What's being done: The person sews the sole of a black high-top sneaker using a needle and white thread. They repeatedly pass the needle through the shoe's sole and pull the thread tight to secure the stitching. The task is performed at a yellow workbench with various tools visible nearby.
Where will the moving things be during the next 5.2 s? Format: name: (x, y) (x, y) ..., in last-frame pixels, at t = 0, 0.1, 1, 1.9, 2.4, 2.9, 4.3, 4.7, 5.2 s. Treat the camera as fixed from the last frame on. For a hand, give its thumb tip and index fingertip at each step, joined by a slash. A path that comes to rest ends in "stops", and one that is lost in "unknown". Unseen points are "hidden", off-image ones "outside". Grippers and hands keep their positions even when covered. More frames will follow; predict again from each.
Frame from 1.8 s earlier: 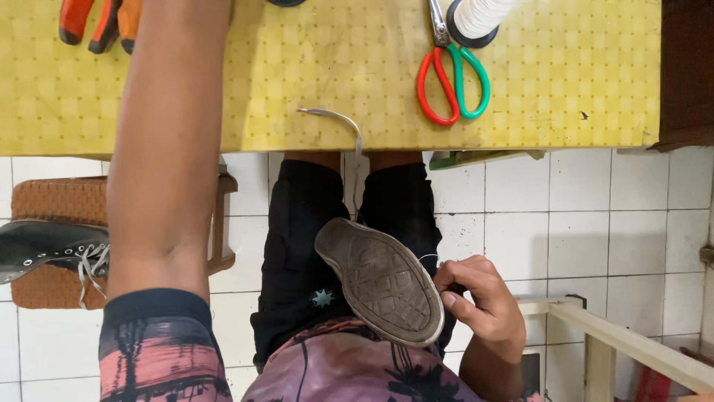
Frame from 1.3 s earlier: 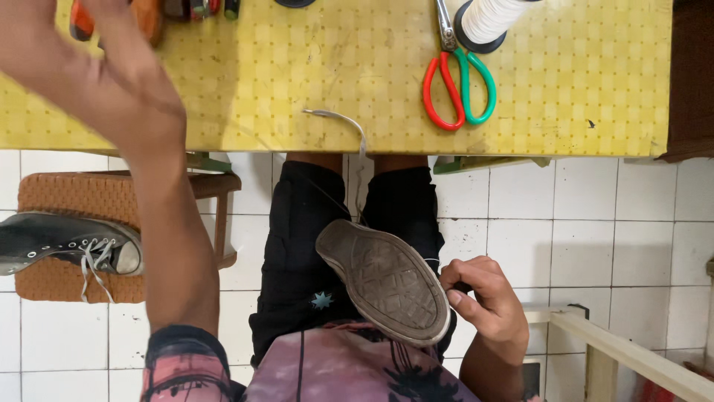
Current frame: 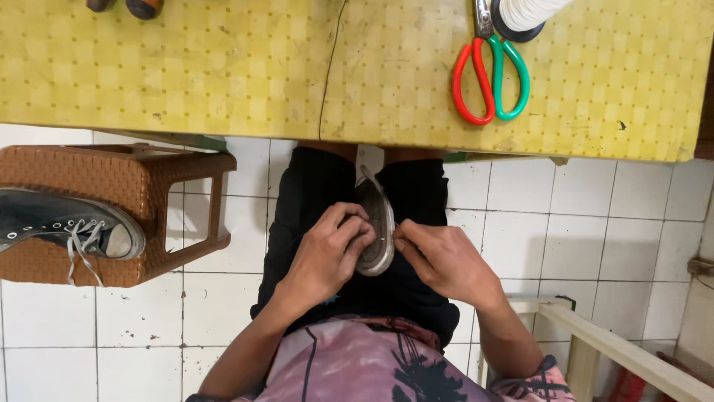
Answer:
black sneaker with worn brown sole: (376, 226) (376, 230) (364, 237) (374, 237) (365, 232) stops
wooden-handled stitching awl: (390, 238) (391, 240) hidden (439, 260) (403, 282) (406, 277) (430, 278) (514, 256) hidden
white thread: hidden hidden (409, 233) (409, 233) (409, 233) (409, 233) (396, 261) (444, 255) (434, 216)
dark brown thread: (321, 123) (318, 124) (318, 132) (319, 138) stops
left hand: (373, 235)/(370, 237) (369, 243)/(367, 252) (362, 272)/(367, 246) (395, 281)/(397, 241) (361, 259)/(370, 245) (352, 261)/(373, 245) (350, 262)/(369, 242) (352, 262)/(365, 243) (345, 262)/(363, 251)
right hand: (400, 241)/(404, 248) (402, 242)/(404, 248) (387, 260)/(396, 266) (456, 259)/(441, 261) (409, 265)/(402, 274) (407, 255)/(400, 267) (405, 287)/(423, 254) (511, 260)/(511, 242) (363, 268)/(386, 251)

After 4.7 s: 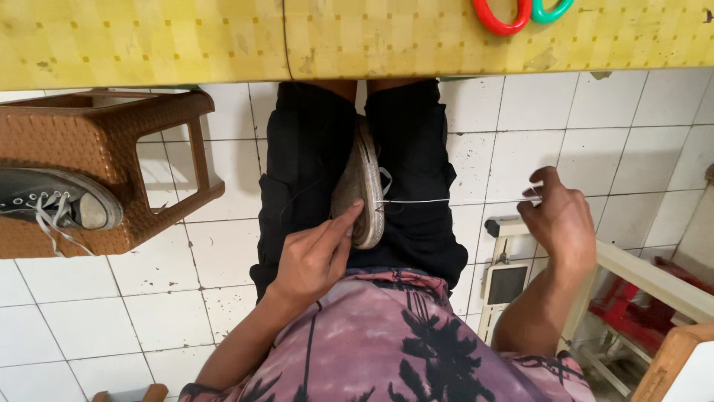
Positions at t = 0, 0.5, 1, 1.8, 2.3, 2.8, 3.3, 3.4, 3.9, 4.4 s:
wooden-handled stitching awl: (533, 198) hidden hidden hidden hidden hidden (472, 197) (469, 191) (408, 231) (408, 229)
white thread: (452, 200) (439, 165) (431, 163) (412, 165) (410, 166) (409, 165) (434, 183) (438, 169) (427, 152) (427, 152)
dark brown thread: (290, 76) (284, 76) (294, 212) (312, 175) (312, 173) (313, 184) (298, 192) stops
left hand: (345, 226)/(357, 205) (336, 229)/(356, 213) (256, 213)/(272, 223) (366, 228)/(372, 220) (360, 224)/(365, 215) (350, 230)/(358, 228) (379, 240)/(356, 226) (375, 238)/(357, 224) (369, 239)/(360, 229) (370, 241)/(360, 230)
right hand: (529, 204)/(531, 181) (357, 233)/(383, 211) (359, 231)/(384, 244) (360, 248)/(381, 233) (358, 248)/(384, 235) (357, 240)/(379, 229) (442, 186)/(447, 157) (454, 183)/(446, 153) (388, 227)/(373, 223) (392, 223)/(375, 222)

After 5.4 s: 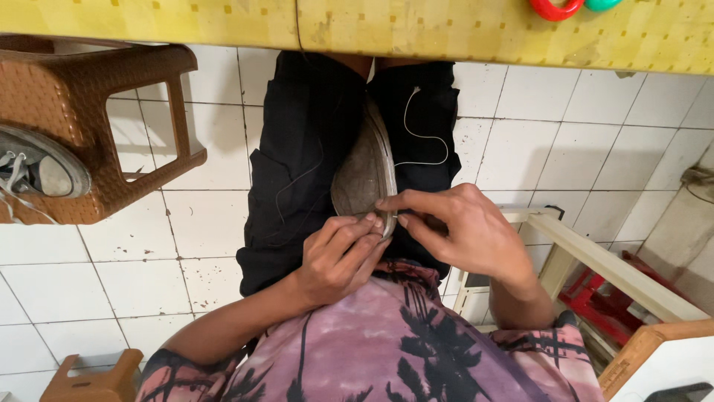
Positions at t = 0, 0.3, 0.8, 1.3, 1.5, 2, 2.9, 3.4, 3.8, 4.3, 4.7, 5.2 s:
black sneaker with worn brown sole: (366, 176) (369, 176) (369, 177) (372, 179) (375, 179) (372, 179) (371, 183) (384, 188) (386, 191) (388, 179) (380, 178) (381, 177)
wooden-handled stitching awl: (424, 221) (423, 215) (424, 215) (431, 213) (435, 214) (403, 220) (407, 216) (409, 213) (453, 225) (438, 262) (445, 243) (455, 236)
dark brown thread: (299, 176) (299, 176) (299, 176) (299, 176) (305, 170) (294, 179) (297, 178) (299, 176) (300, 177) (343, 220) (332, 219) (331, 217)
left hand: (387, 236)/(381, 235) (389, 234)/(383, 234) (392, 233)/(385, 236) (394, 240)/(386, 231) (366, 223)/(364, 217) (386, 222)/(382, 225) (381, 228)/(381, 235) (405, 228)/(410, 166) (406, 242)/(401, 168) (377, 222)/(391, 206) (350, 220)/(377, 209) (347, 214)/(369, 203)
right hand: (407, 221)/(382, 213) (402, 218)/(383, 209) (396, 213)/(382, 206) (410, 212)/(401, 189) (415, 210)/(412, 211) (414, 224)/(420, 225) (413, 215)/(398, 221) (431, 219)/(414, 221) (470, 224)/(453, 227) (444, 235)/(440, 244) (436, 214)/(427, 221) (416, 211)/(409, 204)

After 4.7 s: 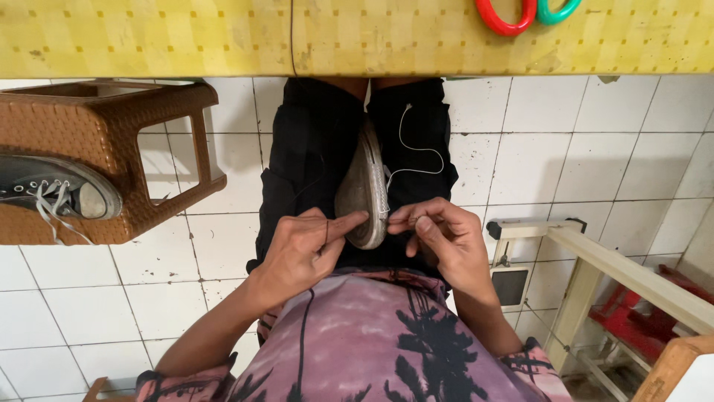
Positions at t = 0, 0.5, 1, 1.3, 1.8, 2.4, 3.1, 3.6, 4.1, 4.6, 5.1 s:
wooden-handled stitching awl: (431, 246) (437, 238) hidden hidden hidden (408, 225) hidden hidden hidden hidden hidden
white thread: (436, 154) (436, 154) (435, 160) (416, 202) (417, 185) (439, 182) (441, 183) (428, 180) (426, 182) (423, 186) (422, 189)
dark brown thread: (327, 229) (326, 227) (320, 221) (317, 218) (330, 213) (298, 198) (325, 226) (339, 215) (321, 223) (304, 227) (330, 236)
left hand: (341, 227)/(364, 216) (338, 223)/(358, 212) (333, 213)/(348, 202) (331, 214)/(347, 200) (334, 211)/(344, 200) (254, 195)/(272, 187) (288, 236)/(275, 246) (371, 218)/(374, 203) (356, 223)/(359, 216) (351, 219)/(359, 216) (358, 223)/(364, 223)
right hand: (420, 219)/(413, 226) (400, 217)/(393, 210) (396, 212)/(393, 218) (447, 202)/(451, 203) (405, 206)/(401, 168) (366, 227)/(390, 207) (398, 223)/(399, 232) (364, 237)/(392, 202) (365, 239)/(391, 229) (361, 243)/(389, 244) (364, 236)/(393, 238)

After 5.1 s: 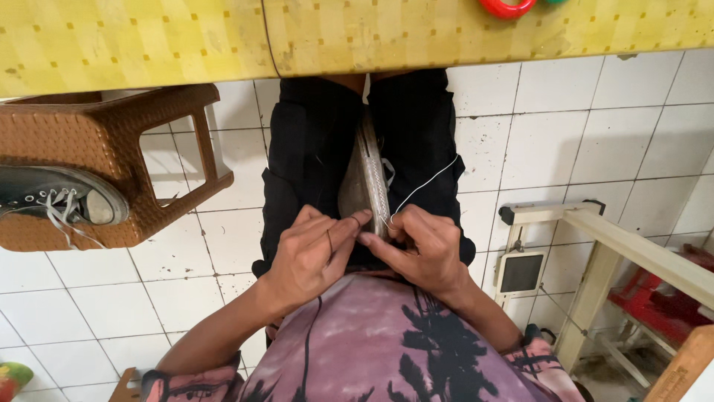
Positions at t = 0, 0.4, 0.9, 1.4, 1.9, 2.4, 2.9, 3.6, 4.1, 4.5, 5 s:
wooden-handled stitching awl: hidden hidden (506, 195) (435, 243) (428, 240) (431, 242) (427, 233) (429, 224) (437, 215) (427, 218) (433, 224)
white thread: (424, 185) (423, 186) (439, 160) (426, 179) stops
dark brown thread: (329, 239) (324, 239) (307, 212) (319, 194) (316, 190) (315, 190) (326, 195) (330, 195) (332, 191) (325, 193) (315, 196)
left hand: (356, 227)/(363, 226) (346, 233)/(364, 234) (289, 217)/(302, 235) (399, 250)/(378, 232) (378, 239)/(369, 229) (378, 238)/(373, 229) (384, 234)/(386, 234) (389, 233)/(389, 232) (399, 238)/(395, 227) (398, 224)/(399, 216) (407, 239)/(404, 232)
right hand: (363, 238)/(394, 239) (362, 231)/(388, 233) (487, 176)/(493, 159) (423, 236)/(398, 216) (407, 234)/(386, 224) (412, 234)/(389, 226) (415, 231)/(383, 207) (402, 223)/(384, 215) (416, 218)/(402, 200) (437, 217)/(435, 220) (425, 214)/(427, 223)

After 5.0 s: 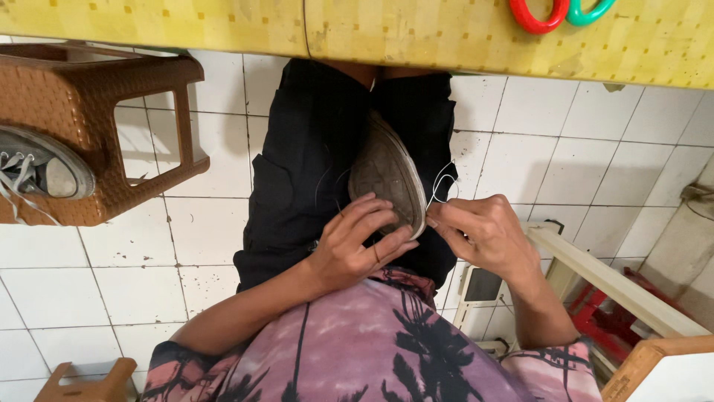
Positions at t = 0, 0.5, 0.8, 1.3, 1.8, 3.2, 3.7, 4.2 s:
wooden-handled stitching awl: (437, 224) (451, 225) (446, 222) (442, 217) (432, 216) hidden hidden (454, 220)
dark brown thread: (324, 184) (321, 183) (321, 182) (324, 181) (326, 177) (380, 225) (376, 239) (387, 207)
left hand: (413, 237)/(412, 229) (408, 237)/(415, 229) (399, 248)/(416, 228) (405, 238)/(415, 229) (400, 211)/(398, 208) (409, 225)/(411, 217) (416, 244)/(412, 213) (419, 230)/(421, 201)
right hand: (430, 213)/(431, 222) (436, 215)/(414, 206) (428, 213)/(411, 210) (420, 212)/(405, 205) (439, 217)/(434, 216) (430, 223)/(434, 234) (435, 218)/(430, 223) (478, 226)/(464, 227)

